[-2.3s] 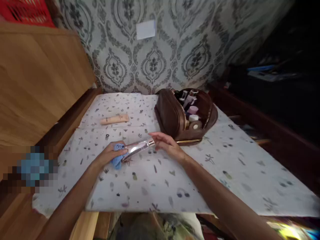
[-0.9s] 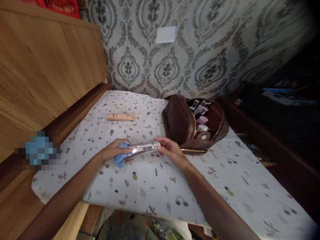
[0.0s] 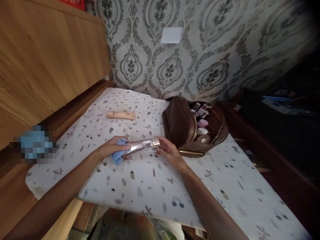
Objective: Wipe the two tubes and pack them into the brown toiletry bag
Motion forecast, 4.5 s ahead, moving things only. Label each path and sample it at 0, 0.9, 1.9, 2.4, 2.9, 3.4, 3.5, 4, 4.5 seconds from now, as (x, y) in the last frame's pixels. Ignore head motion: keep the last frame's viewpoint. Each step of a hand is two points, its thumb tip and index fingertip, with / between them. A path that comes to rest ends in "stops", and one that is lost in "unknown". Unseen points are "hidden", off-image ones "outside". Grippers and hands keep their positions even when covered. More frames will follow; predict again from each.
right hand: (154, 148)/(154, 138) (158, 148)/(154, 137) (160, 148)/(156, 137) (156, 149)/(155, 142) (164, 139)/(152, 144) (159, 142)/(156, 150) (161, 141)/(155, 150) (156, 145)/(155, 142) (168, 137)/(162, 156)

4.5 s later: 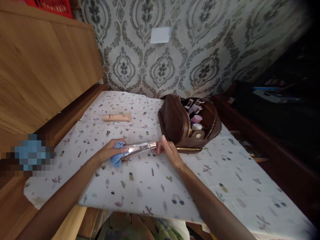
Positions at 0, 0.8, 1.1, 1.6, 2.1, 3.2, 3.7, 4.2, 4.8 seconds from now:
blue wiping cloth: (118, 154) (118, 153) (118, 154) (117, 154) (117, 153) (117, 154) (117, 154) (116, 154) (115, 139)
left hand: (129, 150)/(126, 148) (129, 149)/(126, 149) (129, 148)/(126, 149) (129, 148)/(126, 149) (129, 148)/(126, 148) (128, 149)/(125, 149) (128, 148)/(125, 148) (127, 148)/(125, 148) (117, 129)/(114, 127)
right hand: (162, 135)/(159, 155) (155, 141)/(152, 135) (160, 136)/(154, 136) (158, 137)/(148, 143) (157, 138)/(149, 143) (154, 141)/(147, 142) (151, 145)/(147, 144) (150, 145)/(152, 152) (152, 142)/(152, 146)

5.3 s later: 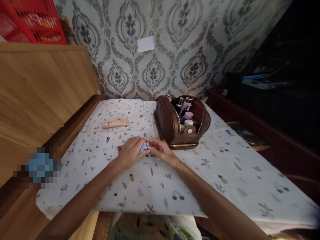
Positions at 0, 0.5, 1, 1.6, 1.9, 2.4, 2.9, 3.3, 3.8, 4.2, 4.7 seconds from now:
blue wiping cloth: (143, 147) (120, 156) (144, 146) (121, 153) (125, 150) (129, 147) (125, 140) (131, 143) (140, 147) (145, 149) (123, 144)
left hand: (150, 149)/(148, 144) (125, 153)/(124, 145) (146, 150)/(146, 137) (122, 157)/(124, 148) (125, 149)/(129, 140) (123, 153)/(132, 141) (124, 145)/(128, 132) (124, 149)/(133, 137) (132, 155)/(144, 144) (137, 156)/(145, 144) (119, 148)/(125, 135)

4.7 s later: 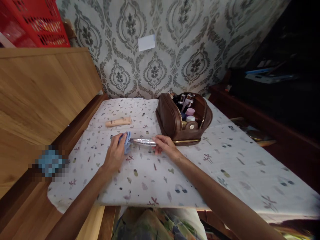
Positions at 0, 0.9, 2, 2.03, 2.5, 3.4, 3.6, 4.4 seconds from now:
shiny rose-gold tube: (143, 142) (142, 128) (156, 134) (156, 134) (157, 134) (146, 149) (150, 144) (214, 124)
blue wiping cloth: (126, 141) (123, 131) (134, 143) (136, 145) (139, 151) (130, 135) (129, 132) (168, 109)
left hand: (123, 145)/(128, 132) (116, 127)/(120, 128) (138, 142)/(140, 144) (139, 143)/(141, 145) (145, 149)/(140, 157) (132, 127)/(131, 132) (130, 123)/(131, 130) (169, 100)/(168, 100)
right hand: (150, 138)/(153, 143) (155, 134)/(154, 138) (156, 134)/(155, 136) (156, 135)/(155, 136) (151, 140)/(149, 139) (149, 152)/(144, 149) (159, 153)/(154, 144) (225, 141)/(210, 142)

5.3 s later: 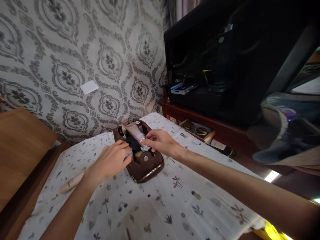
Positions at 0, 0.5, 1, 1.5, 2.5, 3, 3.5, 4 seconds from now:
shiny rose-gold tube: (138, 134) (130, 141) (130, 143) (131, 142) (131, 150) stops
peach cosmetic tube: (75, 181) (75, 181) (75, 181) (75, 181) (75, 181) (75, 181) (78, 179) (88, 188)
blue wiping cloth: (128, 155) (127, 155) (127, 154) (127, 153) (115, 152) (86, 185) (60, 187) (66, 189)
left hand: (131, 152)/(131, 156) (129, 153)/(129, 157) (129, 152)/(130, 156) (129, 153)/(132, 152) (117, 149)/(121, 144) (89, 176)/(93, 174) (58, 188)/(62, 182) (69, 178)/(69, 188)
right hand: (140, 141)/(145, 143) (132, 146)/(135, 144) (135, 148)/(137, 150) (134, 147)/(133, 146) (138, 141)/(134, 143) (128, 138)/(127, 139) (126, 136)/(125, 139) (111, 174)/(105, 175)

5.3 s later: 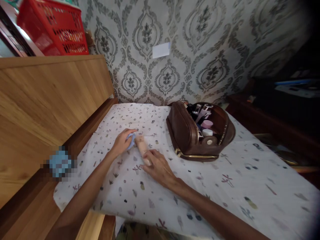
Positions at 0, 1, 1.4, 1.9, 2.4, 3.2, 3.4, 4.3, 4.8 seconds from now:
peach cosmetic tube: (143, 149) (139, 153) (145, 157) stops
blue wiping cloth: (131, 140) (157, 160) (134, 156) stops
left hand: (131, 136)/(137, 131) (160, 162)/(157, 157) (141, 162)/(138, 153) stops
right hand: (144, 164)/(143, 159) (155, 162)/(154, 160) (155, 164)/(154, 156) (158, 164)/(153, 157) (163, 161)/(157, 146) (160, 156)/(157, 153) (156, 164)/(155, 155) (158, 158)/(156, 154) (158, 158)/(160, 164)

